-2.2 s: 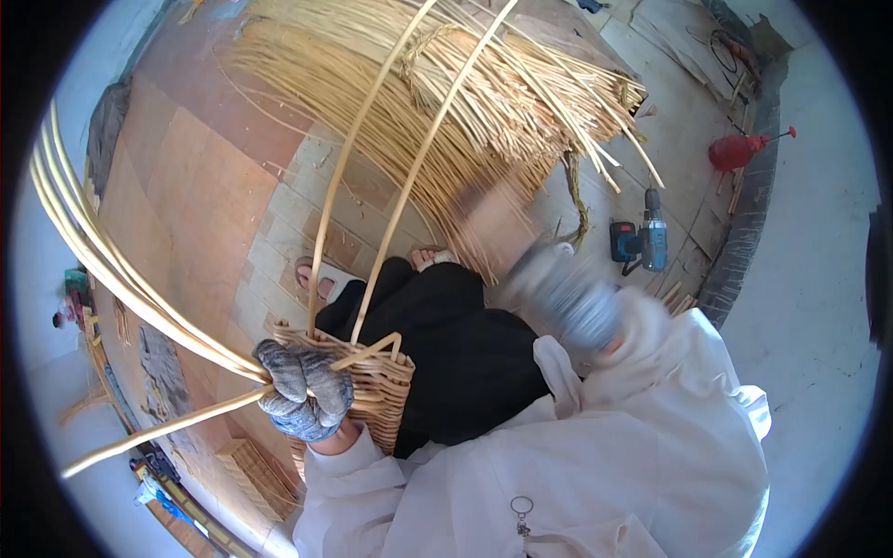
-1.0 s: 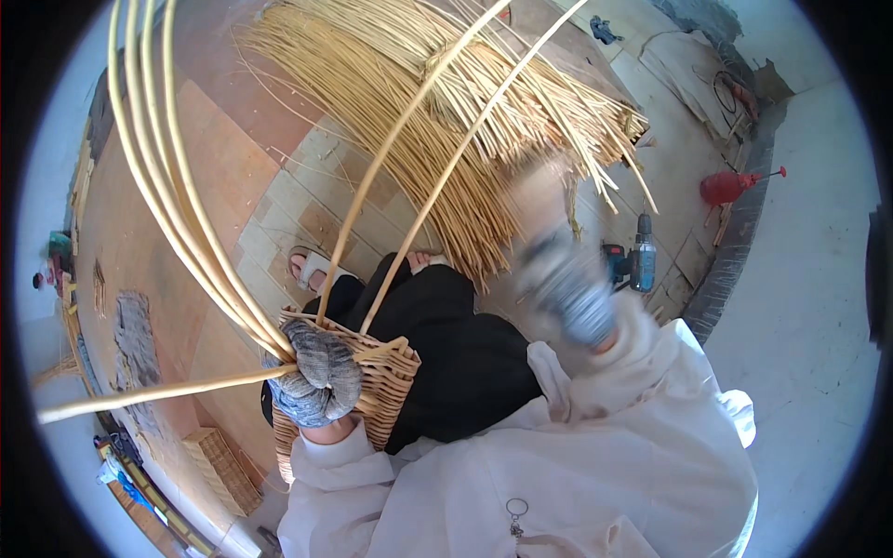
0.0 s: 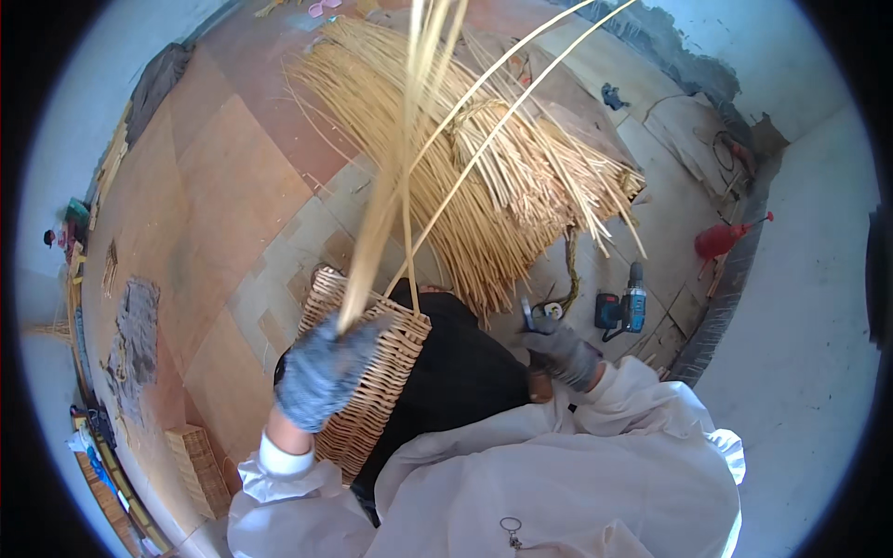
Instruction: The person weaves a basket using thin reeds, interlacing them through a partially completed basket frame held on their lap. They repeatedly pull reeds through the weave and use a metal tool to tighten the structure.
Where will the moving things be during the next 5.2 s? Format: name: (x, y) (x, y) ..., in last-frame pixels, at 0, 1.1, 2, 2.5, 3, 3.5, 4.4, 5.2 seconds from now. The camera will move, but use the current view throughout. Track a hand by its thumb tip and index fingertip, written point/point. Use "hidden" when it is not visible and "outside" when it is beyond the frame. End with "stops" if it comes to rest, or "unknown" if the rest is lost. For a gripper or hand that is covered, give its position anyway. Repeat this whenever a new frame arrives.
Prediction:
woven wicker basket panel: (366, 379) (351, 392) (354, 393) (355, 393) (361, 393) (363, 388) (364, 388) (356, 414)
wooden-headed mallet: (537, 374) hidden hidden hidden hidden hidden hidden (445, 315)
dark metal knife: (527, 315) (461, 360) (445, 369) (438, 366) (435, 350) (430, 331) (448, 331) (362, 332)
small bunch of reeds: (391, 174) (351, 246) (350, 252) (350, 256) (355, 255) (354, 253) (359, 251) (299, 269)
left hand: (369, 351)/(371, 306) (373, 389)/(364, 305) unknown
right hand: (532, 360)/(521, 344) (491, 385)/(474, 352) (472, 396)/(451, 364) (458, 382)/(449, 358) (456, 365)/(443, 346) (459, 337)/(424, 322) (453, 346)/(439, 333) (359, 348)/(360, 320)

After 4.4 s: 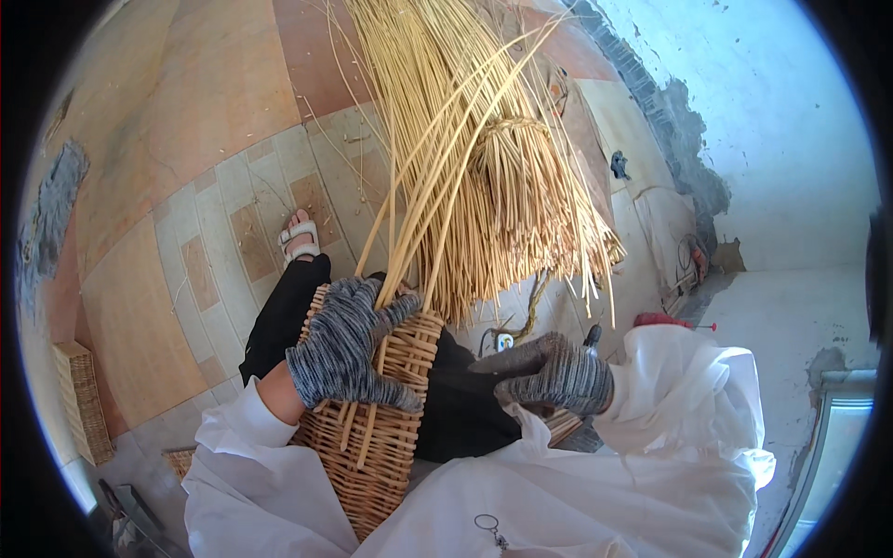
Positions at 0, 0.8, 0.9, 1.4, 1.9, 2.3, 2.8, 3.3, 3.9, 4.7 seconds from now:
woven wicker basket panel: (370, 416) (369, 455) (393, 471) (374, 417) (370, 412) (373, 419) (377, 408) (364, 384) (374, 386) (368, 388)
dark metal knife: (495, 371) (433, 367) (475, 379) (632, 406) (607, 393) (585, 399) (563, 405) (544, 409) (483, 421) (485, 404)
small bunch of reeds: (405, 237) (372, 253) (432, 255) (388, 190) (390, 223) (385, 232) (379, 221) (377, 198) (388, 220) (385, 211)
long thin reed: hidden hidden hidden (684, 325) (637, 435) (629, 416) (680, 380) (660, 325) stops
left hand: (413, 405)/(407, 298) (384, 327)/(378, 254) (427, 357)/(426, 283) (374, 321)/(372, 265) (405, 391)/(409, 286) (409, 393)/(405, 292) (406, 378)/(397, 278) (396, 355)/(379, 257) (405, 371)/(409, 262) (402, 360)/(402, 258)
right hand: (503, 391)/(478, 369) (429, 390)/(427, 348) (405, 393)/(395, 365) (553, 401)/(553, 390) (540, 410)/(545, 406) (522, 396)/(535, 390) (482, 377)/(497, 374) (545, 428)/(529, 407) (507, 446)/(490, 411) (505, 419)/(480, 390)

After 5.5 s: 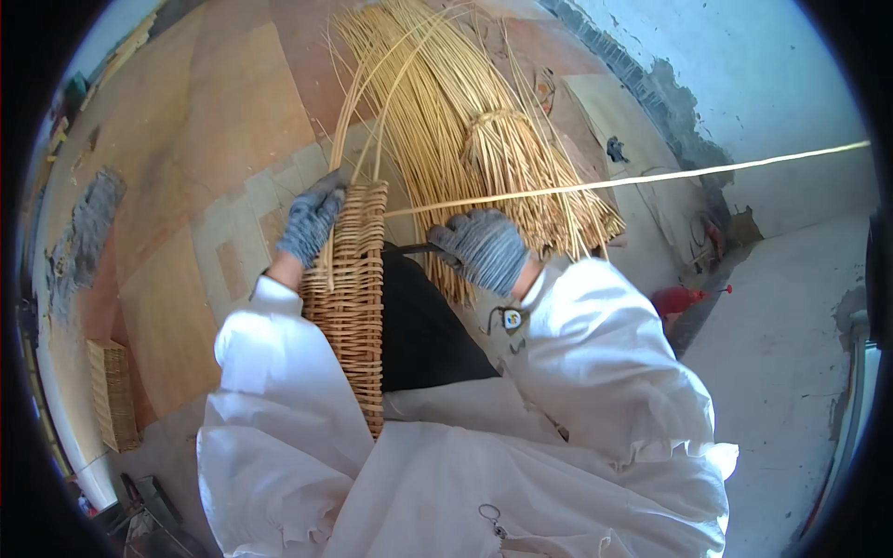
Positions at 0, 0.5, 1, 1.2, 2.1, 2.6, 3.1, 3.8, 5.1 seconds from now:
dark metal knife: (444, 254) (500, 269) (564, 288) (590, 296) (569, 264) (560, 259) hidden hidden (445, 334)
small bunch of reeds: (339, 146) (386, 142) (304, 142) (362, 137) (400, 158) (389, 157) (392, 157) (385, 148) (388, 177)
long thin reed: hidden hidden (548, 238) (609, 336) (600, 264) (596, 310) (606, 293) (617, 222) (574, 275)
left hand: (345, 196)/(342, 167) (386, 278)/(388, 230) (328, 234)/(323, 205) (367, 259)/(356, 202) (392, 305)/(384, 221) (389, 300)/(383, 219) (388, 296)/(376, 221) (387, 283)/(375, 219) (374, 354)/(372, 258)
right hand: (442, 254)/(443, 237) (363, 203)/(361, 199) (466, 283)/(459, 260) (557, 334)/(553, 294) (514, 266)/(516, 263) (495, 286)/(495, 276) (478, 282)/(483, 271) (451, 266)/(451, 237) (465, 356)/(448, 319)

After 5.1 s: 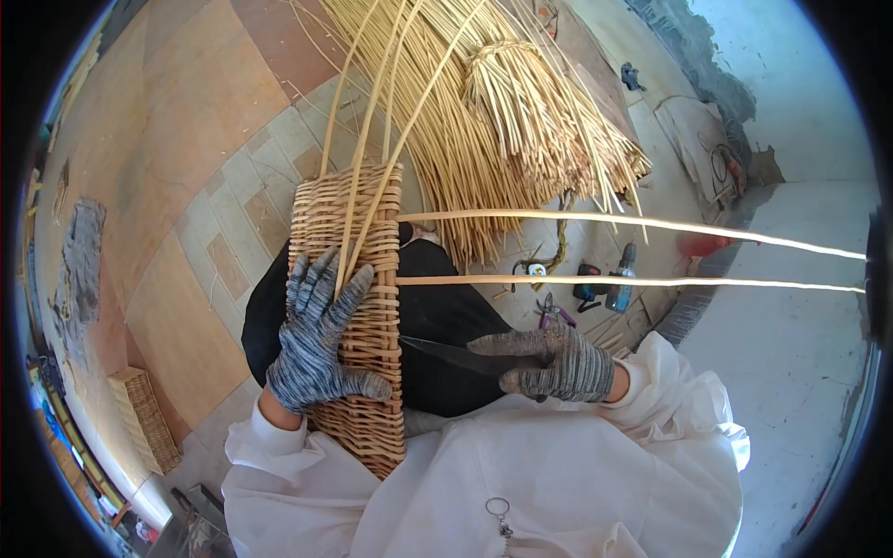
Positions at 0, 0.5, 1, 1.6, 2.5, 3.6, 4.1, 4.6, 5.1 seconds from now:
dark metal knife: (474, 360) (477, 364) (476, 358) (470, 329) (434, 273) (618, 301) hidden hidden hidden
small bunch of reeds: (370, 160) (373, 160) (375, 156) (375, 157) (361, 131) hidden hidden hidden hidden
long thin reed: hidden hidden hidden hidden hidden (660, 325) (645, 296) (676, 296) (729, 222)
long thin reed: hidden hidden hidden hidden hidden (425, 95) (427, 103) (411, 128) (440, 120)
left hand: (394, 392)/(368, 274) (395, 394)/(369, 273) (397, 391)/(370, 271) (395, 381)/(368, 260) (359, 304)/(341, 237) (397, 358)/(356, 254) (400, 358)/(364, 258) (401, 352)/(364, 253) (377, 316)/(370, 258)
right hand: (501, 384)/(476, 342) (508, 387)/(481, 350) (505, 385)/(480, 345) (497, 338)/(464, 308) (461, 295)/(435, 273) (591, 324)/(564, 303) (520, 320)/(529, 308) (507, 302)/(516, 299) (500, 303)/(492, 283)

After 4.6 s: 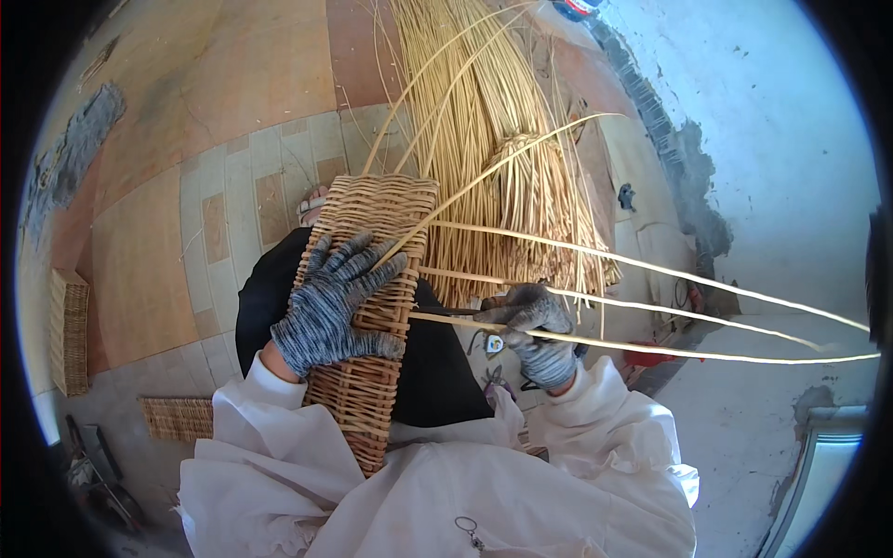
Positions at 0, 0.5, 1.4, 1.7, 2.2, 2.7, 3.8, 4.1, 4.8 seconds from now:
woven wicker basket panel: (357, 310) (367, 311) (367, 289) stops
dark metal knife: hidden hidden (488, 246) (475, 349) (465, 385) (470, 372) (469, 372) (473, 359) (464, 345)
long thin reed: (639, 349) (685, 305) (623, 309) stops
long thin reed: (481, 177) (505, 181) (481, 151) (471, 171) (474, 179) (478, 181) (476, 182) (476, 180) (489, 164)
left hand: (401, 353)/(400, 259) (391, 314)/(404, 264) (392, 358)/(391, 251) (391, 369)/(391, 277) (390, 381)/(391, 280) (388, 383)/(391, 281) (387, 380)/(390, 281) (387, 380)/(395, 281) (393, 376)/(400, 279)
right hand: (506, 334)/(512, 334) (493, 338)/(491, 320) (487, 323)/(491, 291) (506, 391)/(502, 349) (480, 414)/(465, 379) (490, 403)/(478, 366) (490, 402)/(476, 366) (501, 379)/(477, 347) (491, 360)/(468, 327)

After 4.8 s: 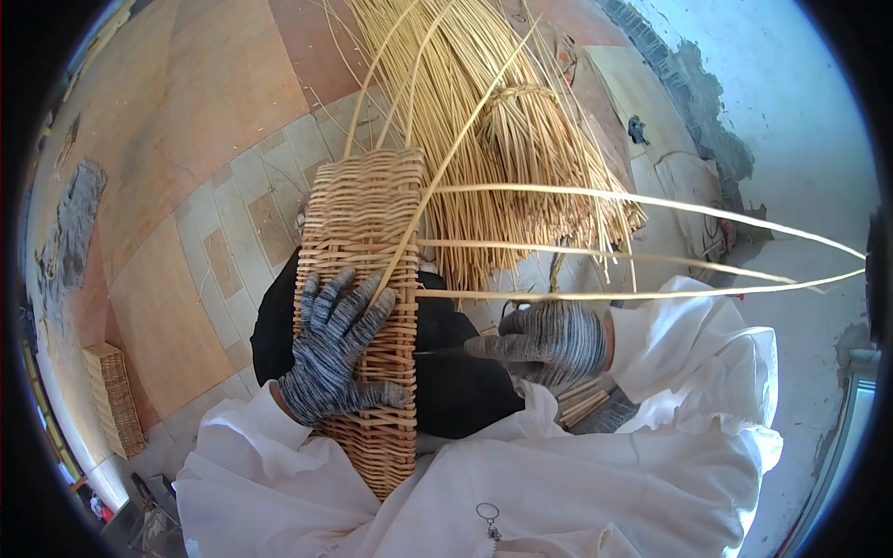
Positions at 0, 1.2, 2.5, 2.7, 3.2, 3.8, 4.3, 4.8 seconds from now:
woven wicker basket panel: (359, 310) (350, 324) (356, 318) (339, 297) (353, 297) (351, 295) (343, 291) (357, 304)
dark metal knife: (472, 356) (626, 355) (561, 332) (553, 329) (483, 375) (479, 366) (472, 353) (449, 306)
long thin reed: (453, 151) (657, 357) (636, 300) stops
left hand: (405, 397)/(390, 297) (403, 372)/(360, 274) (418, 337)/(367, 257) (415, 334)/(365, 247) (404, 408)/(374, 303) (410, 405)/(377, 304) (410, 402)/(375, 302) (406, 381)/(368, 283)
right hand: (504, 367)/(472, 337) (565, 336)/(543, 322) (541, 341)/(528, 319) (570, 376)/(551, 346) (507, 403)/(487, 364) (510, 382)/(476, 352) (496, 366)/(465, 342) (464, 305)/(443, 275)

